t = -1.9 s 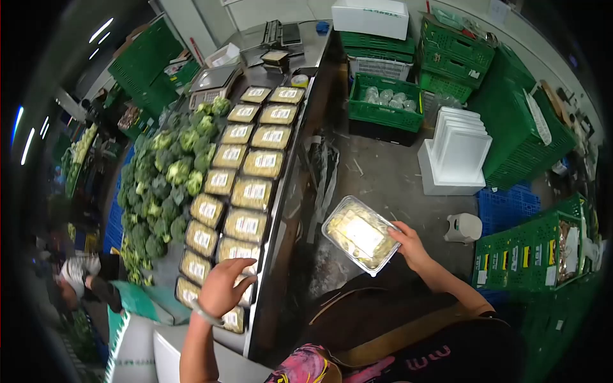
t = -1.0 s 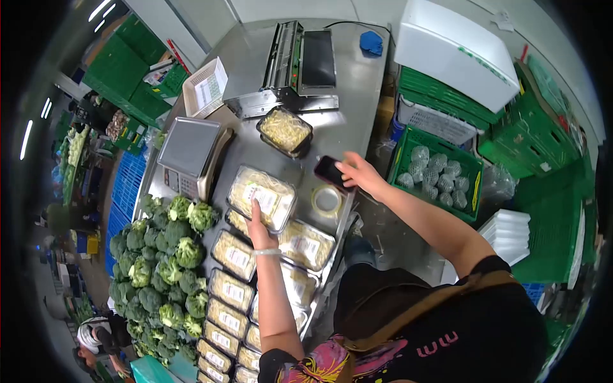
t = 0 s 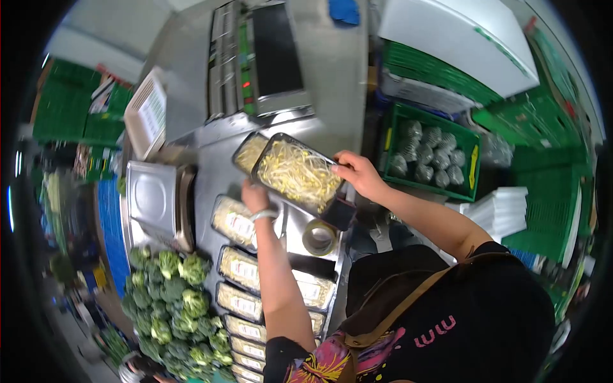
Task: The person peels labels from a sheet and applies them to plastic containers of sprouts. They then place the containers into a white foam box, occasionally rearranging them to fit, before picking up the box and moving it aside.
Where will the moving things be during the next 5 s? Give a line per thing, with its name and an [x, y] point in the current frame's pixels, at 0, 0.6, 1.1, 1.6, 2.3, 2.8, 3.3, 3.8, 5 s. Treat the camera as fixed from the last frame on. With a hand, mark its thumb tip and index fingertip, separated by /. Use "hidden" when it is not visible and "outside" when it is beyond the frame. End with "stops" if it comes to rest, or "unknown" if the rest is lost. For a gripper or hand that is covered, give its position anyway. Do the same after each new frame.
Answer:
open black tray of sprouts: [298, 174] [449, 202] [362, 203] hidden hidden hidden hidden hidden hidden
open black tray of sprouts: [252, 154] [422, 234] [321, 227] hidden hidden hidden hidden hidden hidden
beige plastic basket with papers: [147, 113] [147, 113] [147, 113] [147, 113] [147, 113] [147, 113] [147, 113] [147, 113] [160, 206]
left hand: [255, 180]/[255, 179] [409, 246]/[408, 250] [315, 240]/[308, 239] [411, 231]/[408, 223] [487, 335]/[488, 322] [394, 333]/[391, 329] [365, 330]/[358, 323] [310, 288]/[304, 283] [163, 255]/[164, 261]
right hand: [334, 169]/[338, 170] [466, 210]/[469, 213] [375, 199]/[378, 198] [380, 207]/[379, 205] [404, 309]/[401, 307] [419, 310]/[417, 307] [431, 292]/[426, 288] [169, 173]/[166, 174] [180, 252]/[172, 249]

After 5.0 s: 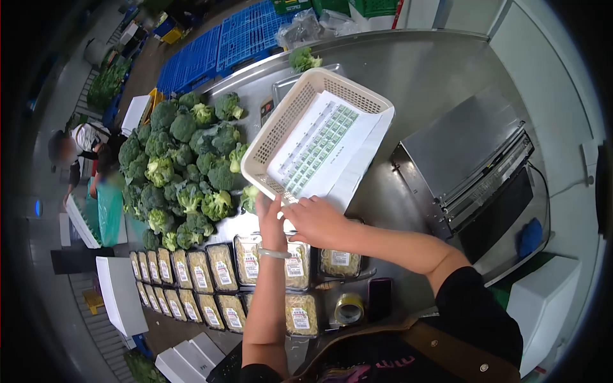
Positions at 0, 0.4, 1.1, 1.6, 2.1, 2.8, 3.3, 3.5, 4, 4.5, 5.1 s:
wide label sheet marked 29: [324, 148] [323, 143] [307, 145] [294, 201] [258, 325] [293, 338] [253, 311] [261, 287] [307, 201] [312, 213] [312, 213]
narrow strip of green labels: hidden hidden [297, 182] [297, 182] [297, 182] [297, 182] [297, 182] [295, 182] [352, 192] [352, 249] [310, 339]
left hand: [278, 197]/[264, 187] [300, 172]/[296, 158] [299, 191]/[298, 175] [291, 249]/[289, 227] [261, 332]/[252, 310] [293, 375]/[293, 375] [264, 334]/[263, 332] [273, 319]/[273, 317] [308, 237]/[314, 233] [290, 257]/[291, 249] [341, 341]/[350, 342]
right hand: [298, 228]/[295, 214] [348, 167]/[347, 157] [335, 186]/[334, 174] [320, 238]/[302, 238] [278, 338]/[279, 328] [312, 300]/[299, 301] [320, 162]/[300, 152] [321, 162]/[305, 156] [402, 158]/[394, 155] [380, 245]/[383, 249] [337, 321]/[340, 318]

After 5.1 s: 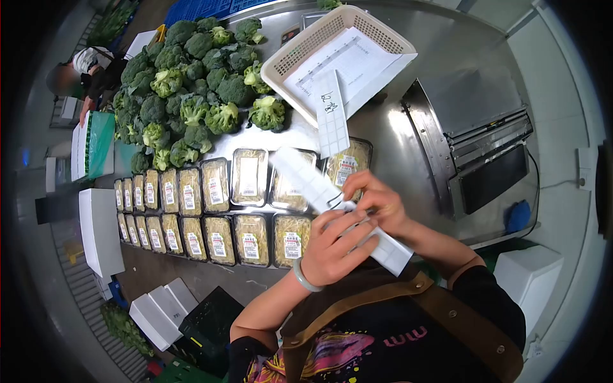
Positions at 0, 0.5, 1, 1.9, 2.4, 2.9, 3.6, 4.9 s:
narrow strip of green labels: [343, 211] [300, 266] [247, 270] [295, 237] [291, 220] [278, 211] [236, 221] [209, 269]
left hand: [360, 241]/[374, 238] [311, 244]/[313, 233] [268, 252]/[272, 245] [299, 242]/[306, 214] [296, 223]/[302, 200] [288, 216]/[289, 207] [244, 226]/[246, 210] [218, 264]/[217, 262]
right hand: [354, 221]/[360, 213] [324, 242]/[321, 225] [281, 267]/[286, 249] [309, 229]/[314, 220] [350, 157]/[354, 157] [295, 208]/[297, 195] [294, 167]/[296, 169] [288, 232]/[294, 233]

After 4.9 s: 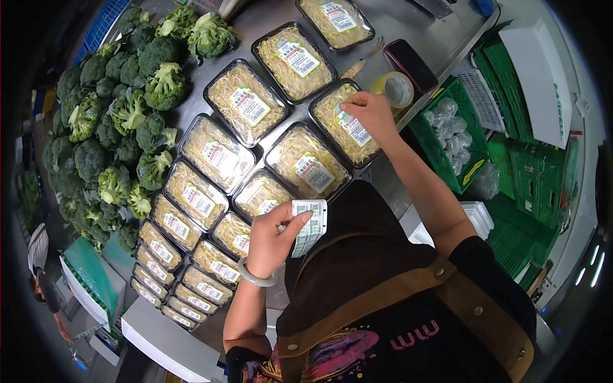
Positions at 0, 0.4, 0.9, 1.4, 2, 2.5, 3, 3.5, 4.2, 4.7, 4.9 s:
narrow strip of green labels: [307, 225] [284, 233] [266, 230] [254, 231] [245, 235] [242, 236] [243, 247] [258, 263] [226, 294] [221, 302] [220, 305]
left hand: [307, 216]/[301, 219] [278, 219]/[277, 224] [258, 220]/[259, 218] [253, 223]/[249, 231] [236, 217]/[239, 226] [231, 218]/[236, 228] [226, 230]/[232, 237] [259, 259]/[254, 261] [220, 283]/[220, 286] [216, 293]/[217, 294] [216, 300]/[216, 298]
right hand: [342, 107]/[346, 107] [296, 150]/[304, 141] [265, 222]/[269, 210] [251, 211]/[250, 201] [237, 81]/[249, 69] [198, 140]/[200, 131] [238, 230]/[238, 219] [253, 247]/[255, 242] [223, 241]/[227, 233] [221, 298]/[223, 292] [225, 300]/[227, 294]

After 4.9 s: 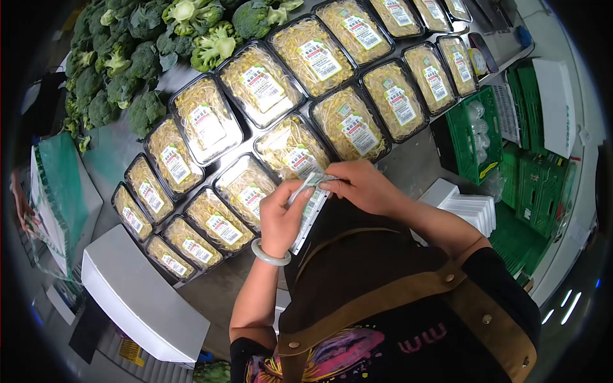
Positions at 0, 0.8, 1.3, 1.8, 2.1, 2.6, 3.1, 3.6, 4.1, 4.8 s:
narrow strip of green labels: [311, 203] [275, 207] [275, 197] [282, 207] [287, 212] [238, 247] [219, 263] [204, 271] [198, 266] [176, 258]
left hand: [310, 192]/[307, 190] [268, 197]/[266, 209] [265, 187]/[265, 201] [268, 188]/[271, 190] [283, 201]/[278, 205] [232, 237]/[226, 247] [212, 254]/[210, 263] [196, 259]/[198, 257] [192, 258]/[190, 264] [168, 250]/[170, 263]
right hand: [326, 192]/[330, 183] [300, 35]/[310, 35] [242, 64]/[250, 54] [287, 195]/[288, 180] [290, 190]/[294, 179] [285, 145]/[296, 144] [239, 182]/[246, 172] [208, 257]/[207, 249] [186, 244]/[187, 236] [152, 144]/[161, 133]

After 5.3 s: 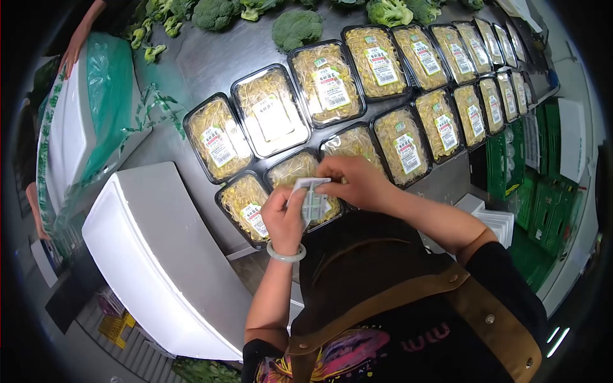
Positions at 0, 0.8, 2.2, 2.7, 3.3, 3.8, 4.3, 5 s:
narrow strip of green labels: [312, 199] [306, 231] [271, 242] [256, 234] [241, 247] [260, 264] [273, 253] [283, 263]
left hand: [300, 189]/[300, 199] [301, 225]/[297, 232] [267, 231]/[267, 237] [247, 228]/[248, 242] [232, 243]/[237, 255] [248, 248]/[242, 243] [264, 249]/[258, 240] [269, 242]/[273, 247]
right hand: [318, 194]/[321, 180] [357, 153]/[362, 153] [271, 229]/[269, 220] [252, 93]/[264, 84] [203, 121]/[211, 106] [262, 245]/[256, 237] [271, 248]/[270, 239] [279, 242]/[275, 235]

